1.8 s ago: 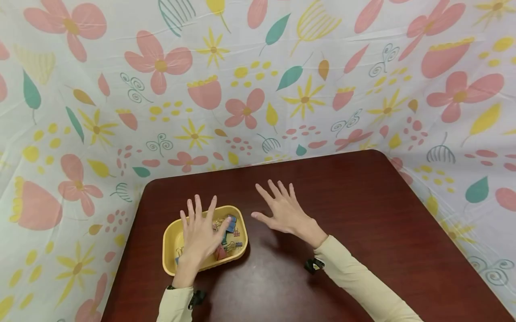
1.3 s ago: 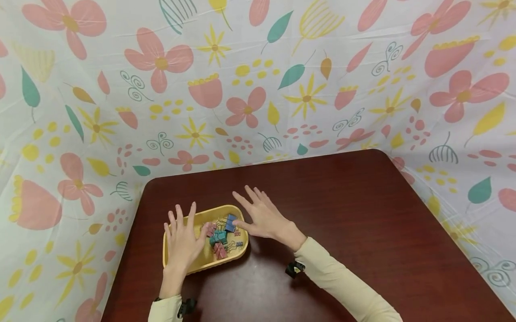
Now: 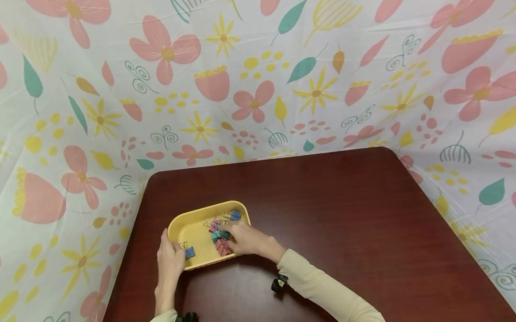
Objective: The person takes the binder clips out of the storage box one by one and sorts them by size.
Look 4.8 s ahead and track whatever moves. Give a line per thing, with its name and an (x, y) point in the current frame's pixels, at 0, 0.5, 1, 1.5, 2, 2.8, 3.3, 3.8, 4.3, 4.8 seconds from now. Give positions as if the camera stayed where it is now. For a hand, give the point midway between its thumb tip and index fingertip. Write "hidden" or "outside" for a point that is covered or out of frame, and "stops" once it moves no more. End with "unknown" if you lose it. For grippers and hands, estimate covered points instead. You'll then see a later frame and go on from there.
large pink binder clip: (223, 247) (223, 247) (224, 246) (231, 227) (245, 206) (268, 202) stops
right hand: (232, 236) (227, 238) (234, 237) (237, 213) (253, 189) (275, 187) (275, 192) (267, 186) (243, 187) (228, 203)

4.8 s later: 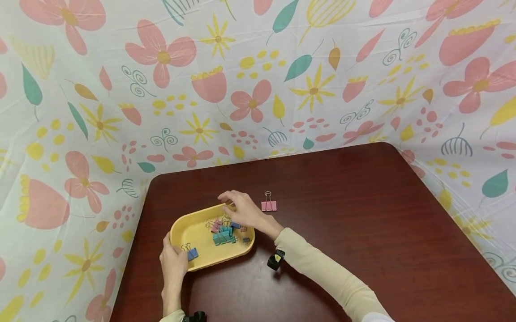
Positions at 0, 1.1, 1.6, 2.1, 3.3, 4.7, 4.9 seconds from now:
large teal binder clip: (220, 238) (220, 238) (219, 243) (219, 234) (252, 205) (297, 202) (300, 202)
right hand: (228, 203) (225, 236) (225, 237) (222, 224) (255, 191) (302, 189) (304, 189)

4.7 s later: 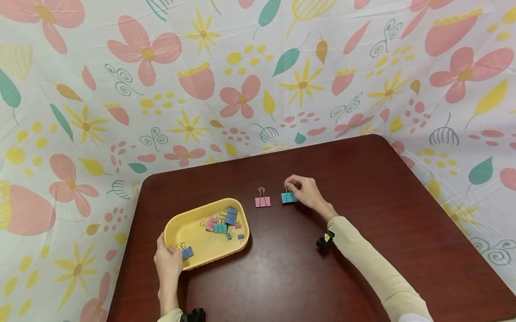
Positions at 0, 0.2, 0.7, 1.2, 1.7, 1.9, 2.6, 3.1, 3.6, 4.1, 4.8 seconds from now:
large blue binder clip: (231, 216) (231, 216) (231, 216) (231, 216) (231, 216) (231, 216) (229, 221) (226, 225) (226, 216) (234, 200) (255, 189)
right hand: (294, 184) (297, 184) (295, 179) (271, 175) (240, 191) (234, 196) (226, 217) (226, 216) (225, 204) (235, 188) (258, 175)

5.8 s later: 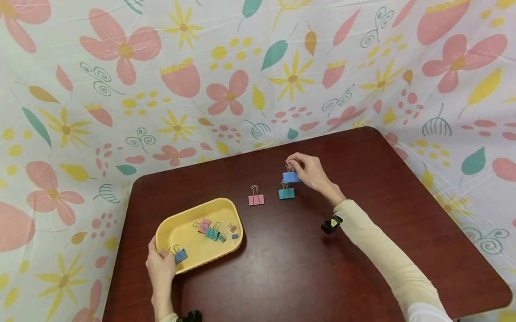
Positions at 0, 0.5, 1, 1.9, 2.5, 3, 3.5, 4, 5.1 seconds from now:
large blue binder clip: (291, 176) (306, 183) (309, 188) stops
medium teal binder clip: (212, 233) (212, 233) (212, 233) (212, 233) (212, 233) (212, 233) (212, 233) (210, 236) (235, 212)
right hand: (297, 162) (314, 168) (317, 174) (299, 159) (267, 157) (238, 171) (216, 204) (217, 232) (243, 199)

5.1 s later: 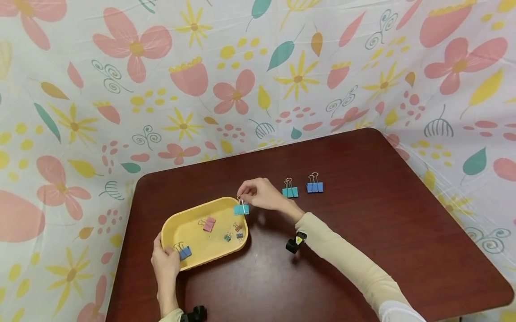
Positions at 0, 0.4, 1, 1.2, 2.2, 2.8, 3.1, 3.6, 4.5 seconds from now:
medium teal binder clip: (241, 209) (255, 208) (262, 216) stops
right hand: (248, 197) (262, 196) (268, 206) (268, 205) (229, 198) (211, 217) (207, 225) (209, 228) (214, 217)

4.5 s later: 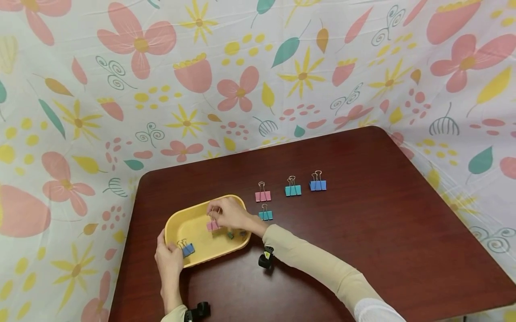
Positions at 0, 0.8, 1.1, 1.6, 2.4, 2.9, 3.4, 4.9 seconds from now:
medium pink binder clip: (213, 225) (231, 212) (243, 210) (260, 204) (283, 208) (293, 210) stops
right hand: (217, 215) (234, 201) (245, 199) (265, 192) (288, 197) (298, 199) (298, 195) (227, 190)

